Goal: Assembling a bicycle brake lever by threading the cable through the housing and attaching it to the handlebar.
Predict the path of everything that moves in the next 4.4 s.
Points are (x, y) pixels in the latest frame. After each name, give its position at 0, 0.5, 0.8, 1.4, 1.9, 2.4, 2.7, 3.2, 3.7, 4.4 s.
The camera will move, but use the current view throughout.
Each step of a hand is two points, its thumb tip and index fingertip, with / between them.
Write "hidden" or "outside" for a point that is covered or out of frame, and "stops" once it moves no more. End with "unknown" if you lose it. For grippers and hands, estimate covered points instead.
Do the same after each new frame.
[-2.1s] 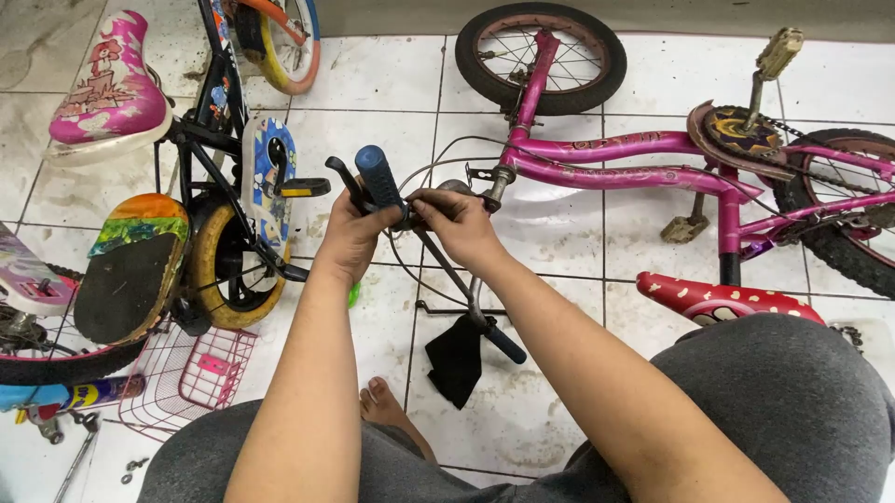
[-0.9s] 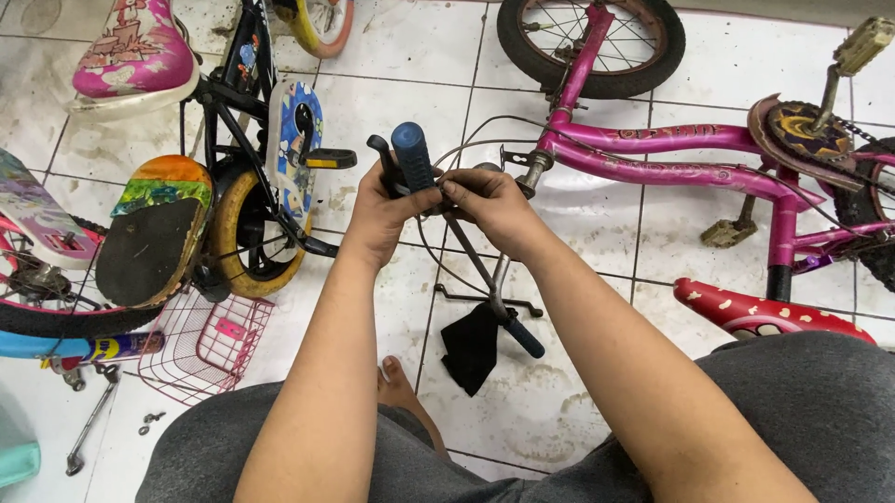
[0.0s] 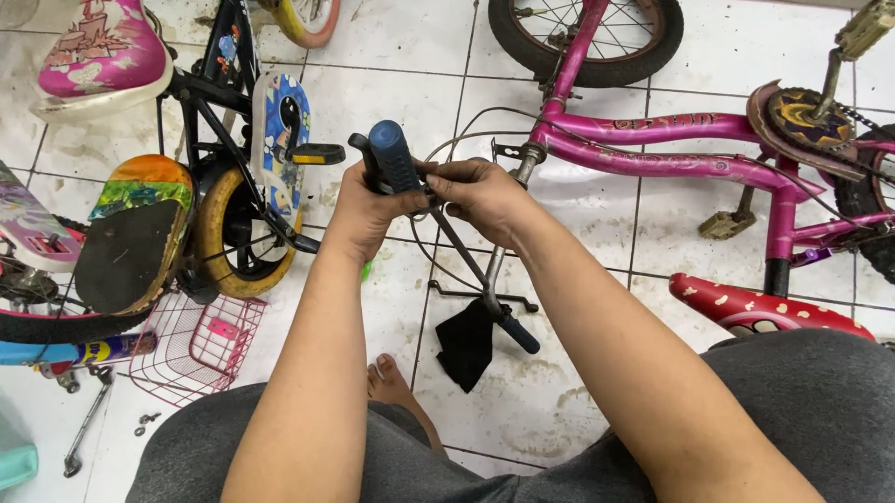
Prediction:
right hand: (420, 176)/(422, 173) (431, 185)/(439, 174) (428, 190)/(440, 180) (428, 192)/(438, 178) (439, 193)/(443, 180) (437, 193)/(436, 183) (433, 190)/(433, 184) (436, 189)/(434, 193) (429, 174)/(437, 207) (435, 177)/(432, 218)

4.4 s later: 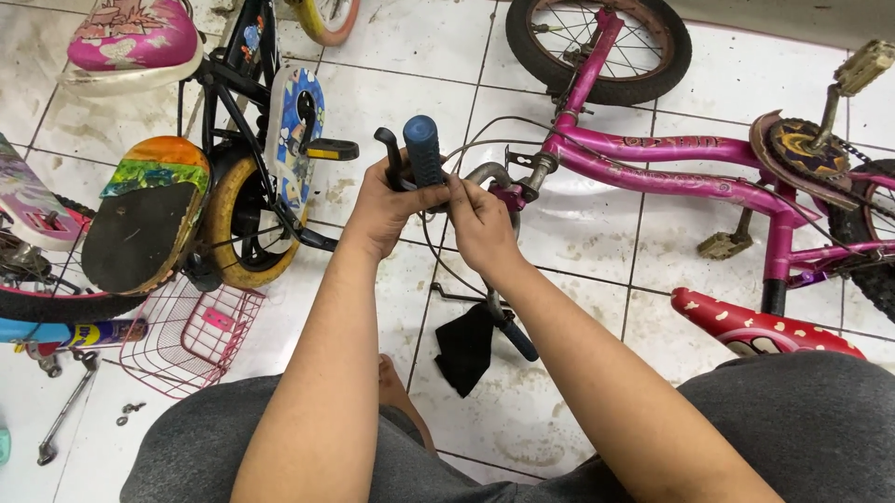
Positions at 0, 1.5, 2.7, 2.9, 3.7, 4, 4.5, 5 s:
small dark nut: hidden hidden hidden (561, 292) (564, 311) stops
left hand: (455, 195)/(439, 163) (457, 196)/(443, 159) (424, 164)/(436, 144) (449, 189)/(436, 150) (392, 158)/(426, 141) (375, 143)/(410, 128) (379, 141)/(425, 152) (366, 135)/(420, 155)
right hand: (457, 175)/(449, 216) (456, 183)/(448, 195) (540, 221)/(537, 215) (558, 298)/(561, 292) (553, 233)/(557, 221) (463, 213)/(467, 190) (431, 222)/(453, 186) (448, 183)/(448, 176)

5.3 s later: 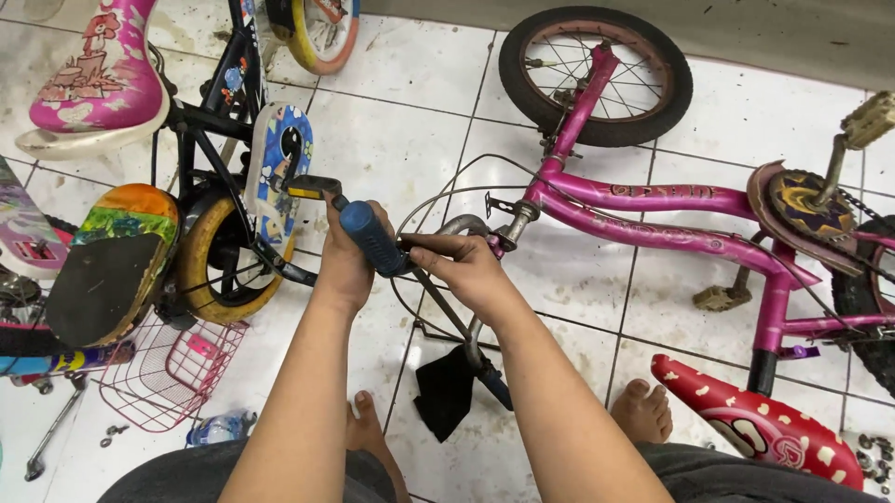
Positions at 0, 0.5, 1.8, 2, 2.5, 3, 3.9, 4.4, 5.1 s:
black brake lever: (343, 207) (339, 204) (369, 226) (374, 224) (366, 228) (371, 232) (375, 232) (377, 232) (363, 238)
handlebar with blue grips: (438, 296) (437, 288) (422, 316) (423, 317) (428, 314) (418, 322) (419, 318) (419, 317) (408, 319)
brake cable: (399, 296) (399, 296) (399, 296) (399, 296) (399, 296) (393, 302) (390, 307) (391, 307) (380, 311)
left hand: (323, 192)/(385, 231) (340, 196)/(372, 235) (350, 228)/(376, 216) (360, 231)/(376, 218) (351, 243)/(377, 231) (388, 275)/(387, 247) (381, 274)/(369, 237) (380, 270)/(367, 240) (368, 272)/(339, 220)
right hand: (405, 252)/(404, 236) (403, 250)/(399, 236) (398, 247)/(400, 236) (413, 242)/(411, 229) (427, 243)/(418, 234) (413, 247)/(408, 238) (418, 245)/(412, 232) (419, 245)/(415, 228) (409, 242)/(399, 240)

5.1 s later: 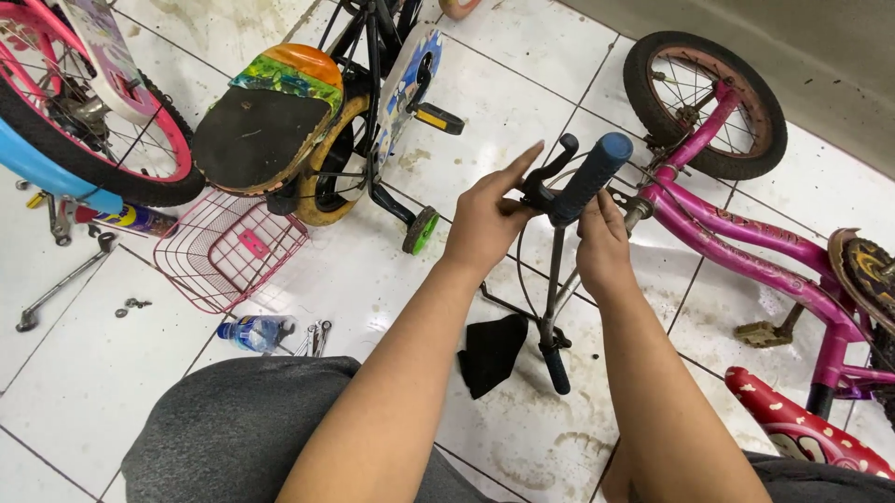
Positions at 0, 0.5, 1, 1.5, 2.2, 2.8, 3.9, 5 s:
black brake lever: (544, 173) (536, 172) (533, 173) (531, 173) (523, 176) (521, 173) (541, 185) (545, 189)
left hand: (536, 208)/(536, 147) (533, 205)/(531, 169) (541, 211)/(533, 165) (525, 211)/(524, 172) (528, 199)/(536, 162) (515, 207)/(524, 173) (514, 227)/(517, 184) (515, 226)/(491, 156)
right hand: (593, 189)/(569, 187) (590, 189)/(572, 174) (587, 189)/(571, 174) (588, 188)/(570, 174) (577, 191)/(561, 182) (560, 209)/(553, 186) (546, 212)/(549, 198) (549, 213)/(553, 197)

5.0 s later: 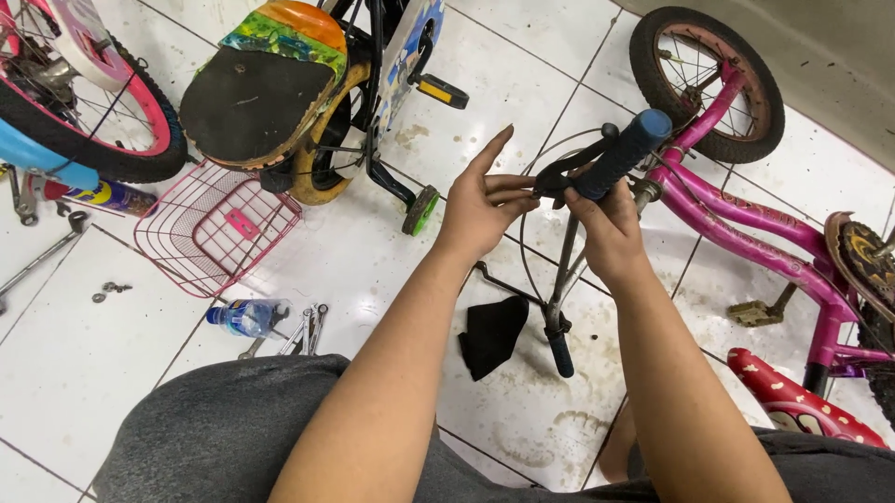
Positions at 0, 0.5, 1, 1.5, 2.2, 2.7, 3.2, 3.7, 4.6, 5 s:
black brake lever: (566, 166) (567, 166) (580, 169) (656, 186) (671, 197) (663, 195) (636, 176) (599, 154) (701, 289) (681, 313)
handlebar with blue grips: (569, 245) (570, 247) (572, 247) (585, 250) (591, 251) (601, 238) (585, 254) (593, 240) stops
brake cable: (523, 235) (526, 239) (530, 242) (545, 238) (555, 238) (564, 180) (611, 155) (578, 233) (643, 197) (610, 188)
left hand: (534, 205)/(509, 131) (545, 212)/(533, 145) (557, 211)/(553, 183) (609, 221)/(620, 172) (614, 225)/(629, 189) (658, 221)/(664, 190) (635, 199)/(634, 193) (607, 179)/(600, 183) (680, 306)/(673, 304) (670, 331)/(668, 289)
right hand: (569, 192)/(573, 175) (571, 191)/(577, 177) (594, 178)/(590, 176) (665, 177)/(656, 178) (696, 193)/(669, 187) (697, 217)/(684, 191) (650, 251)/(663, 222) (590, 244)/(644, 219) (807, 255)/(692, 241) (737, 326)/(669, 269)

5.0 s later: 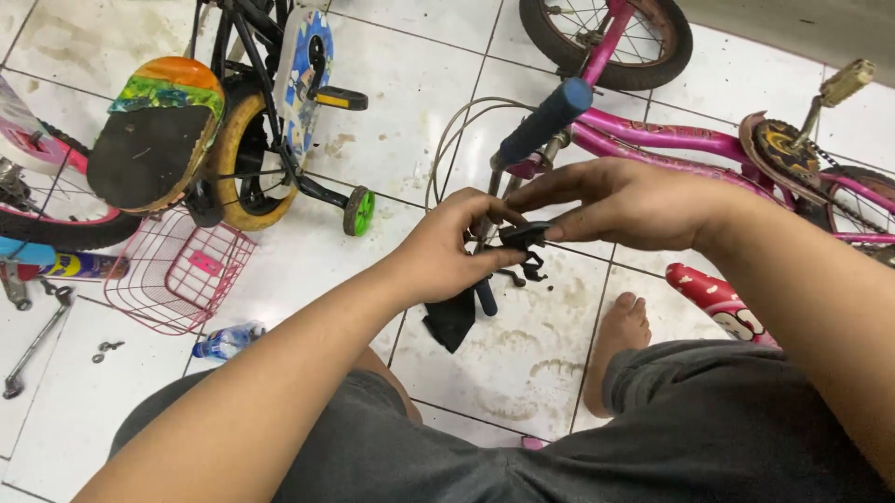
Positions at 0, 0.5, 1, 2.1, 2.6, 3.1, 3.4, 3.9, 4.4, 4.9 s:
black brake lever: (524, 238) (544, 244) (561, 233) (526, 244) (523, 245) (532, 264) (548, 229) (549, 221) (557, 243) (567, 215)
brake cable: (441, 147) (435, 135) (432, 107) (415, 127) (411, 128) (421, 124) (425, 130) (442, 130) stops
left hand: (522, 256)/(520, 221) (490, 240)/(495, 224) (501, 231)/(511, 221) (510, 260)/(529, 239) (502, 238)/(506, 236) (496, 204)/(500, 206) (504, 226)/(509, 229) (518, 227)/(525, 229) (524, 242)/(532, 237) (527, 260)/(536, 232)
right hand: (552, 236)/(507, 203) (588, 253)/(555, 216) (598, 250)/(575, 224) (569, 275)/(536, 242) (554, 270)/(526, 232) (554, 279)/(526, 255) (574, 234)/(560, 216) (572, 233)/(547, 207) (562, 251)/(529, 226) (560, 246)/(560, 200)

